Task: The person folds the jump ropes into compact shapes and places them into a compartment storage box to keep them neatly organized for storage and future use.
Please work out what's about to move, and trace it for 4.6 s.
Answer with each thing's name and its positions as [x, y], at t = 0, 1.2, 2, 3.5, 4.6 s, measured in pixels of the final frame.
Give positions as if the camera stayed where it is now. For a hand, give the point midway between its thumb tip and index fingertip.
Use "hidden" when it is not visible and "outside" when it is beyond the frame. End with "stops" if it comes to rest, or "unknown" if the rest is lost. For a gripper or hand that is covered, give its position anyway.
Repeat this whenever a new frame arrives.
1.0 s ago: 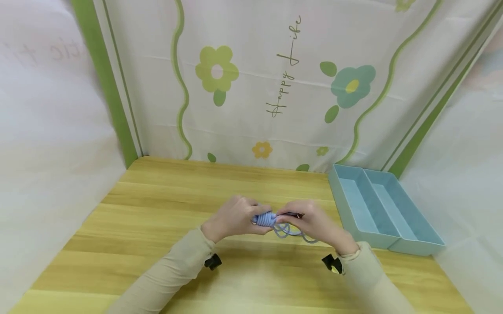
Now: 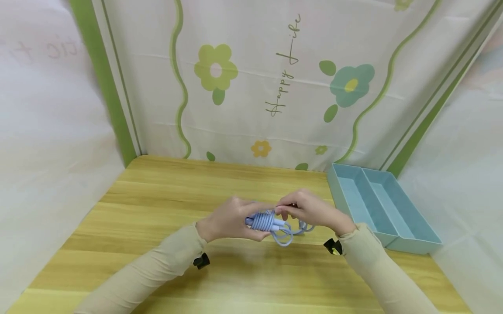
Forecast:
light blue jump rope: [265, 222] [258, 193] [257, 182] [260, 168] [257, 180]
left hand: [271, 225] [264, 195] [263, 181] [266, 168] [261, 181]
right hand: [277, 215] [266, 210] [262, 214] [271, 200] [271, 200]

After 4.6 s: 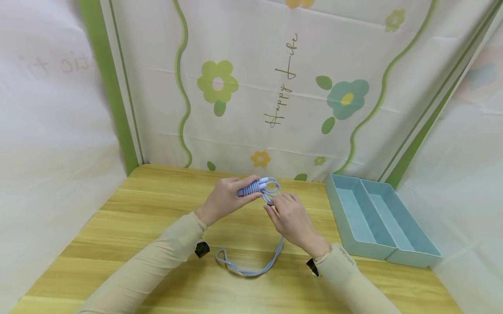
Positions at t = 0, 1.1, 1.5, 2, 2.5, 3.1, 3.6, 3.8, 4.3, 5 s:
light blue jump rope: [255, 188] [260, 203] [259, 204] [259, 207] [258, 207] [258, 207] [256, 211] [256, 214] [256, 221] [255, 215]
left hand: [259, 189] [263, 205] [265, 206] [263, 211] [260, 210] [261, 210] [259, 214] [258, 217] [260, 224] [261, 218]
right hand: [268, 208] [268, 210] [266, 210] [268, 210] [272, 205] [267, 202] [269, 206] [266, 210] [263, 217] [263, 221]

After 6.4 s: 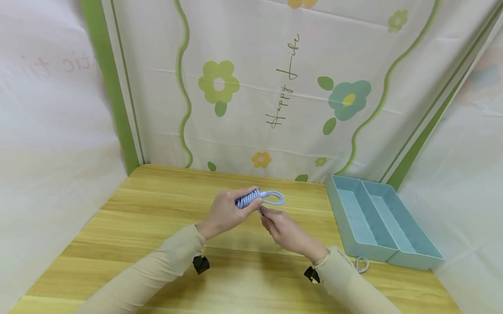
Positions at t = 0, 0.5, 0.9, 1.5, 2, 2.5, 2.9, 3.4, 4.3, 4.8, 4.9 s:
light blue jump rope: [251, 198] [250, 193] [248, 192] [248, 195] [256, 209] [259, 219] [259, 217] [258, 224] [250, 220] [252, 224] [252, 226]
left hand: [260, 197] [258, 191] [255, 192] [256, 194] [261, 210] [264, 224] [269, 221] [265, 229] [255, 227] [257, 230] [259, 231]
right hand: [257, 216] [256, 216] [256, 221] [261, 228] [271, 219] [269, 218] [266, 219] [270, 222] [265, 217] [266, 222] [266, 221]

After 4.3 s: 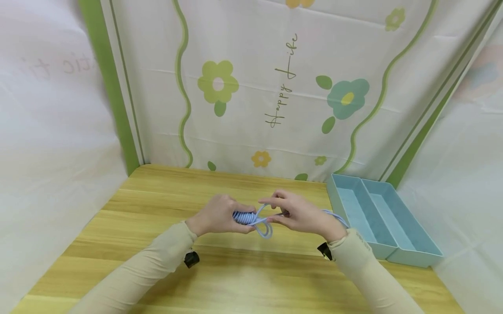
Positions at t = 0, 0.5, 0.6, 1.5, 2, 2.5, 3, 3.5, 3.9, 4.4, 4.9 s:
light blue jump rope: [249, 218] [251, 223] [252, 224] [253, 228] [253, 226] [253, 211] [249, 191] [249, 189] [248, 190] [251, 201] [257, 208]
left hand: [255, 225] [256, 228] [258, 229] [261, 230] [262, 231] [263, 215] [258, 193] [257, 191] [255, 193] [259, 207] [263, 212]
right hand: [264, 216] [265, 220] [265, 220] [264, 219] [261, 219] [267, 218] [255, 214] [257, 225] [261, 230] [274, 227] [280, 225]

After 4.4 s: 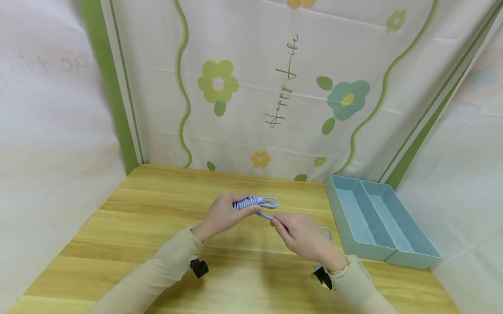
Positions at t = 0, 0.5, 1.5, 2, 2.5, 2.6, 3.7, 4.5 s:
light blue jump rope: [251, 202] [257, 209] [265, 226] [262, 225] [263, 229] [263, 230] [264, 233] [265, 227]
left hand: [258, 208] [263, 213] [267, 229] [265, 228] [269, 234] [269, 233] [269, 238] [271, 229]
right hand: [274, 229] [280, 226] [271, 225] [271, 220] [271, 217] [272, 215] [270, 223] [274, 218]

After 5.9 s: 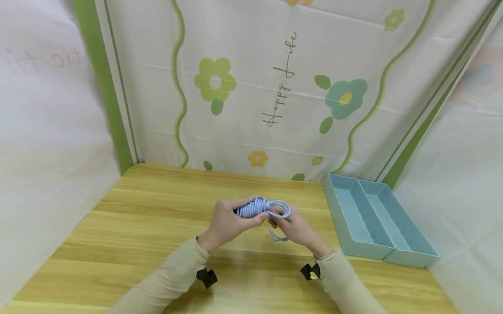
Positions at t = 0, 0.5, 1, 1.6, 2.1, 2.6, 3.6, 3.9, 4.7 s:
light blue jump rope: [256, 208] [250, 198] [245, 194] [242, 194] [251, 205] [259, 213] [259, 228] [261, 231] [265, 234]
left hand: [262, 210] [255, 199] [253, 195] [250, 195] [258, 207] [265, 214] [266, 234] [268, 236] [272, 239]
right hand: [270, 220] [255, 216] [254, 225] [255, 233] [266, 234] [271, 227] [266, 235] [269, 234] [276, 225]

